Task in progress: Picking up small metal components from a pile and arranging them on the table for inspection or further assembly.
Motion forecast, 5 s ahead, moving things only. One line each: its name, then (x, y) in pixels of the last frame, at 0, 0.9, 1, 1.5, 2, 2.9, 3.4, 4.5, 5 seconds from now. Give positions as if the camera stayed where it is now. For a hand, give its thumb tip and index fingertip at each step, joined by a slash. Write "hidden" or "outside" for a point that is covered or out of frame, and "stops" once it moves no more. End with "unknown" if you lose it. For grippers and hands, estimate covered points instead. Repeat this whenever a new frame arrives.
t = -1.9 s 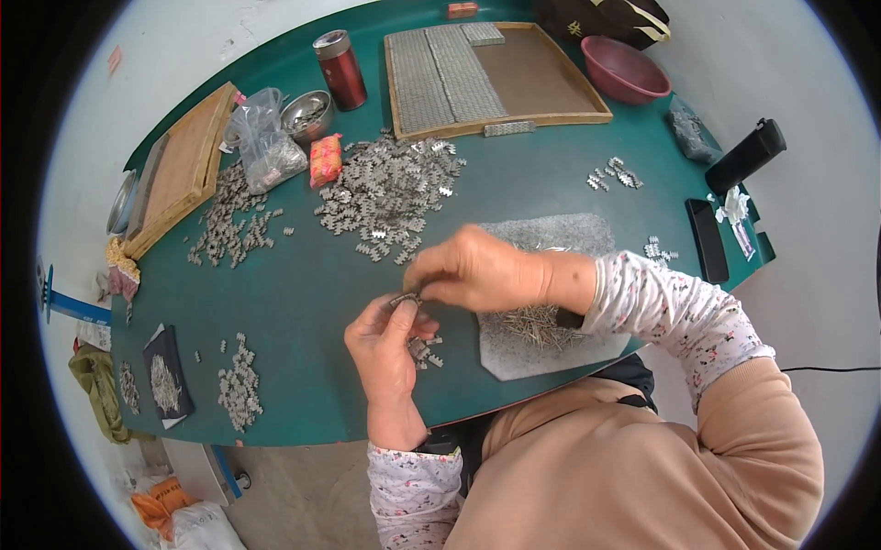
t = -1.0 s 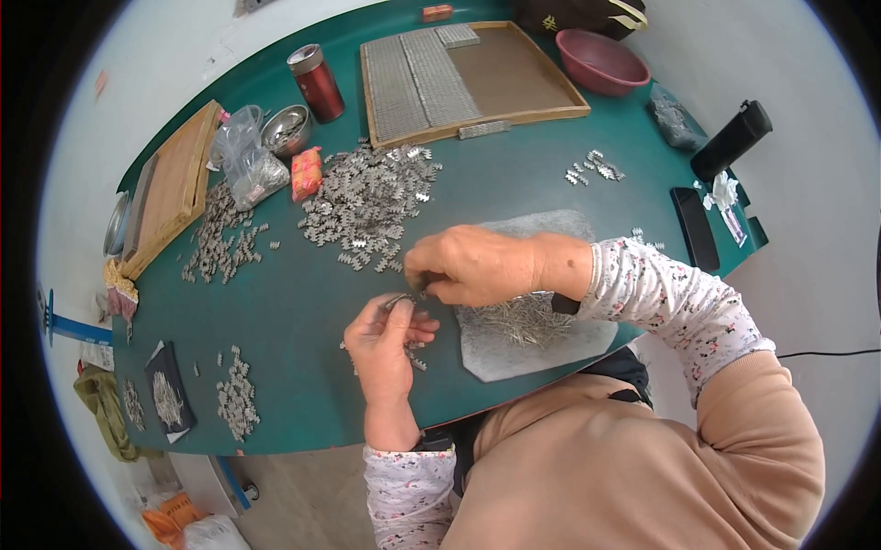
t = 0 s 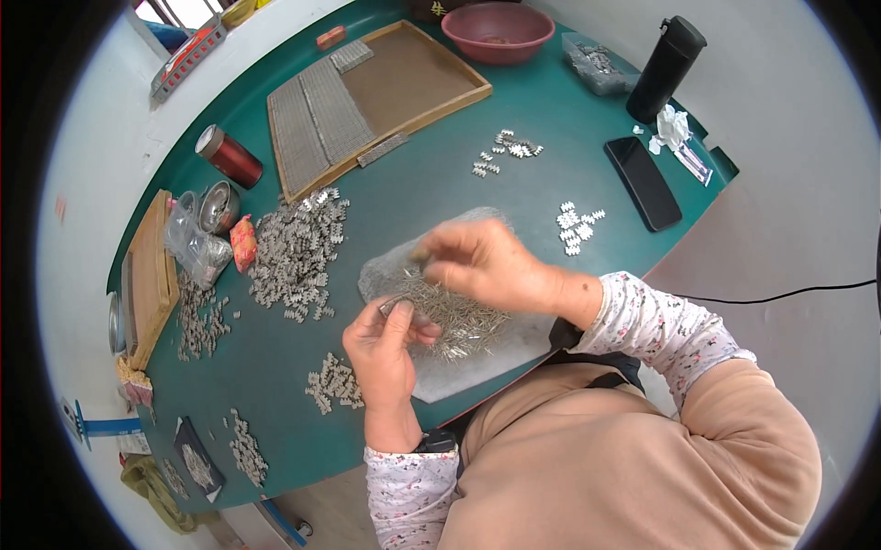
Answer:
metal watch band section: (392, 302) (379, 265) (384, 267) (396, 271) (419, 273) (436, 278) (435, 278) (425, 280) (423, 273)
left hand: (406, 303)/(413, 299) (377, 269)/(386, 267) (384, 268)/(395, 266) (400, 272)/(409, 273) (425, 275)/(434, 273) (444, 279)/(448, 274) (443, 280)/(447, 272) (439, 282)/(446, 272) (428, 277)/(438, 278)
right hand: (437, 274)/(424, 259) (469, 253)/(463, 248) (473, 258)/(468, 251) (483, 249)/(476, 238) (491, 244)/(481, 231) (463, 269)/(455, 260) (470, 267)/(454, 255) (450, 280)/(449, 267) (465, 263)/(456, 250)

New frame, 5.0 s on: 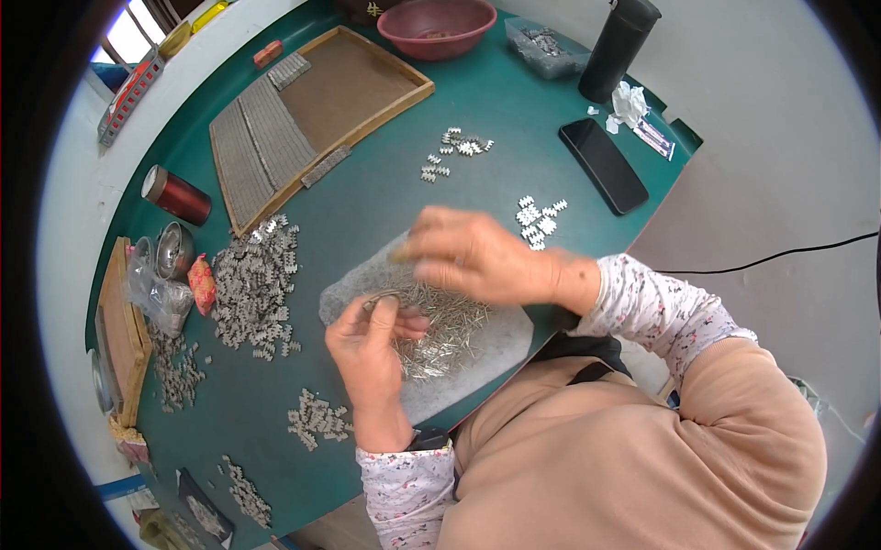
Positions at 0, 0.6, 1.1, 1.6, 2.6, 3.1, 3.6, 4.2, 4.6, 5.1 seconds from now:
metal watch band section: (381, 296) (355, 295) (354, 295) (384, 295) (376, 305) (356, 303) (332, 298) (359, 297) (377, 300) (383, 302)
left hand: (387, 299)/(398, 298) (352, 295)/(368, 294) (352, 296)/(367, 294) (387, 299)/(396, 290) (387, 305)/(393, 294) (363, 306)/(377, 298) (328, 299)/(339, 304) (364, 300)/(371, 297) (386, 305)/(391, 294) (394, 302)/(405, 303)
right hand: (423, 280)/(411, 267) (421, 271)/(421, 264) (419, 270)/(409, 259) (400, 275)/(395, 264) (404, 320)/(393, 300) (403, 308)/(382, 281) (415, 272)/(409, 265) (425, 262)/(419, 250) (407, 265)/(398, 254) (385, 290)/(384, 279)

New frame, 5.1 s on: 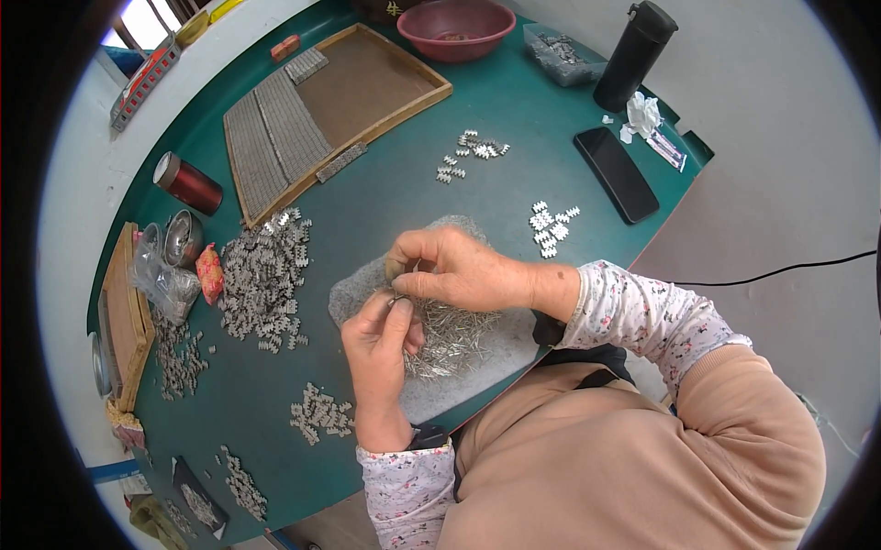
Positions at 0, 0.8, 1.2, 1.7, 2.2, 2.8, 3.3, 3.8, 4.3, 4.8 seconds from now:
metal watch band section: (395, 298) (407, 307) (412, 308) (409, 308) (399, 298) (395, 294) (407, 298) (391, 299) (404, 300) (396, 302)
left hand: (406, 299)/(416, 300) (421, 305)/(429, 309) (408, 306)/(418, 324) (406, 308)/(414, 305) (392, 301)/(397, 298) (390, 299)/(391, 297) (393, 298)/(397, 302) (397, 306)/(402, 304) (393, 298)/(398, 299) (368, 302)/(384, 308)
right hand: (398, 286)/(397, 276) (419, 304)/(415, 291) (432, 331)/(395, 294) (429, 322)/(396, 289) (418, 315)/(386, 279) (410, 310)/(383, 282) (421, 309)/(392, 285) (422, 313)/(406, 294) (424, 310)/(412, 288) (391, 325)/(372, 293)

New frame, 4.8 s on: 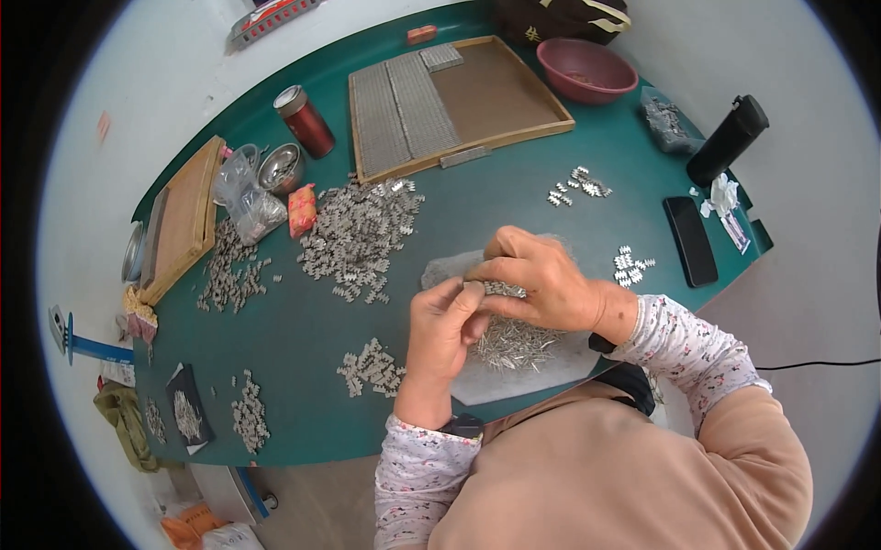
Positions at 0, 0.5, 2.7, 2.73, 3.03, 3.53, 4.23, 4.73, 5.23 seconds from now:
metal watch band section: (496, 289) (333, 297) (426, 283) (424, 281) (378, 277) (391, 281) (436, 287) (445, 293) (436, 290)
silver watch link: hidden (371, 285) (445, 274) (443, 274) hidden hidden hidden hidden hidden
left hand: (470, 282)/(480, 291) (301, 296)/(328, 310) (438, 280)/(440, 278) (436, 280)/(439, 278) (387, 273)/(393, 273) (400, 278)/(404, 275) (447, 288)/(451, 285) (457, 296)/(458, 291) (453, 292)/(459, 289)
right hand: (486, 306)/(481, 274) (389, 303)/(387, 291) (458, 279)/(455, 266) (458, 278)/(456, 266) (467, 328)/(461, 321) (469, 348)/(463, 338) (463, 276)/(470, 266) (468, 289)/(470, 278) (483, 304)/(481, 278)

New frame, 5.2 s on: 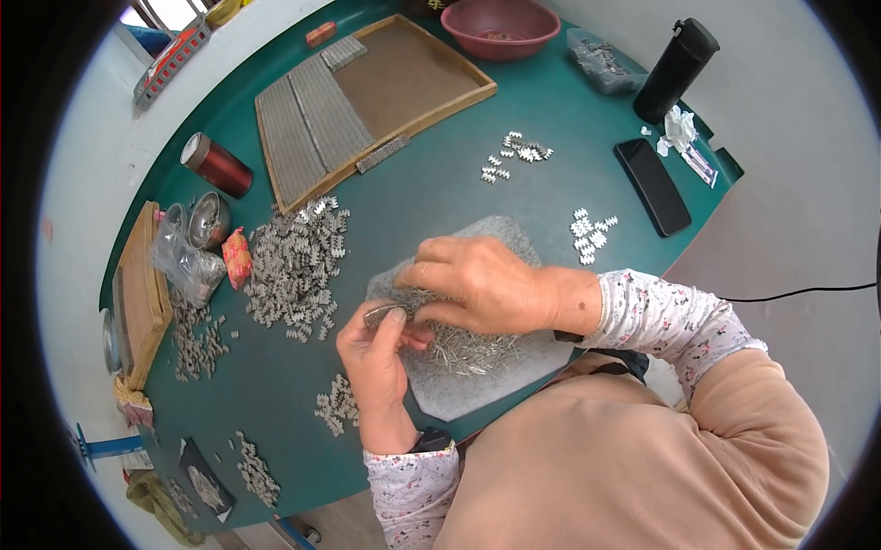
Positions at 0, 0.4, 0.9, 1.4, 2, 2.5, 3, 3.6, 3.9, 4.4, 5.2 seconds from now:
metal watch band section: (381, 312) (393, 296) (423, 276) (398, 278) (392, 278) (380, 276) (378, 277) (376, 270) (382, 269) (390, 270) (410, 274)
small bunch of silver watch links: (515, 154) (515, 154) (515, 154) (502, 155) (464, 173) (452, 191) stops
silver watch link: hidden hidden hidden hidden hidden hidden hidden (442, 232) (464, 237) (464, 253) (433, 261)
left hand: (399, 310)/(405, 305) (413, 291)/(417, 295) (444, 270)/(447, 271) (413, 273)/(415, 279) (411, 272)/(413, 276) (396, 272)/(399, 267) (393, 270)/(397, 268) (374, 267)/(391, 264) (383, 267)/(398, 264) (402, 269)/(406, 267) (428, 270)/(428, 264)
right hand: (433, 317)/(423, 290) (439, 309)/(423, 278) (468, 287)/(451, 258) (500, 171)/(511, 139) (462, 183)/(478, 168) (469, 208)/(471, 197) (447, 167)/(449, 159) (458, 239)/(454, 229) (483, 236)/(473, 231) (480, 251)/(471, 245) (448, 263)/(445, 251)

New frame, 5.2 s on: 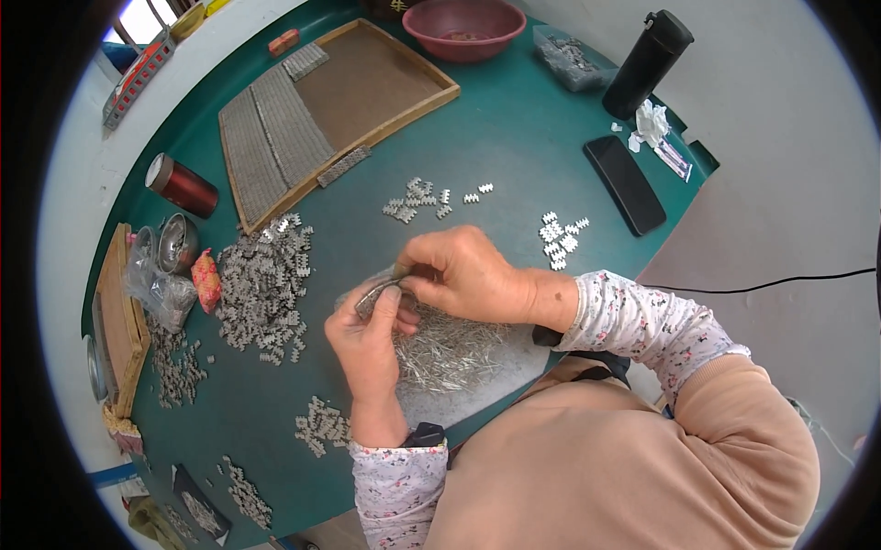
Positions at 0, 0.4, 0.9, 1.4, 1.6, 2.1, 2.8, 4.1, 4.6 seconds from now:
metal watch band section: (376, 291) (343, 292) (359, 288) (375, 289) (375, 288) (380, 290) (368, 302) (383, 294) (384, 297)
silver watch link: (486, 187) (486, 187) (486, 187) (486, 187) (486, 187) (486, 187) (486, 187) (419, 283) (415, 283)
left hand: (393, 287)/(394, 279) (355, 285)/(361, 283) (370, 288)/(376, 280) (386, 288)/(392, 282) (384, 289)/(393, 282) (397, 287)/(400, 280) (392, 292)/(396, 283) (405, 294)/(407, 289) (404, 296)/(406, 289)
right hand: (413, 278)/(410, 267) (447, 271)/(440, 266) (446, 283)/(438, 269) (446, 267)/(431, 248) (441, 266)/(426, 254) (407, 269)/(407, 261) (409, 303)/(398, 285) (438, 291)/(425, 275) (429, 287)/(420, 272)

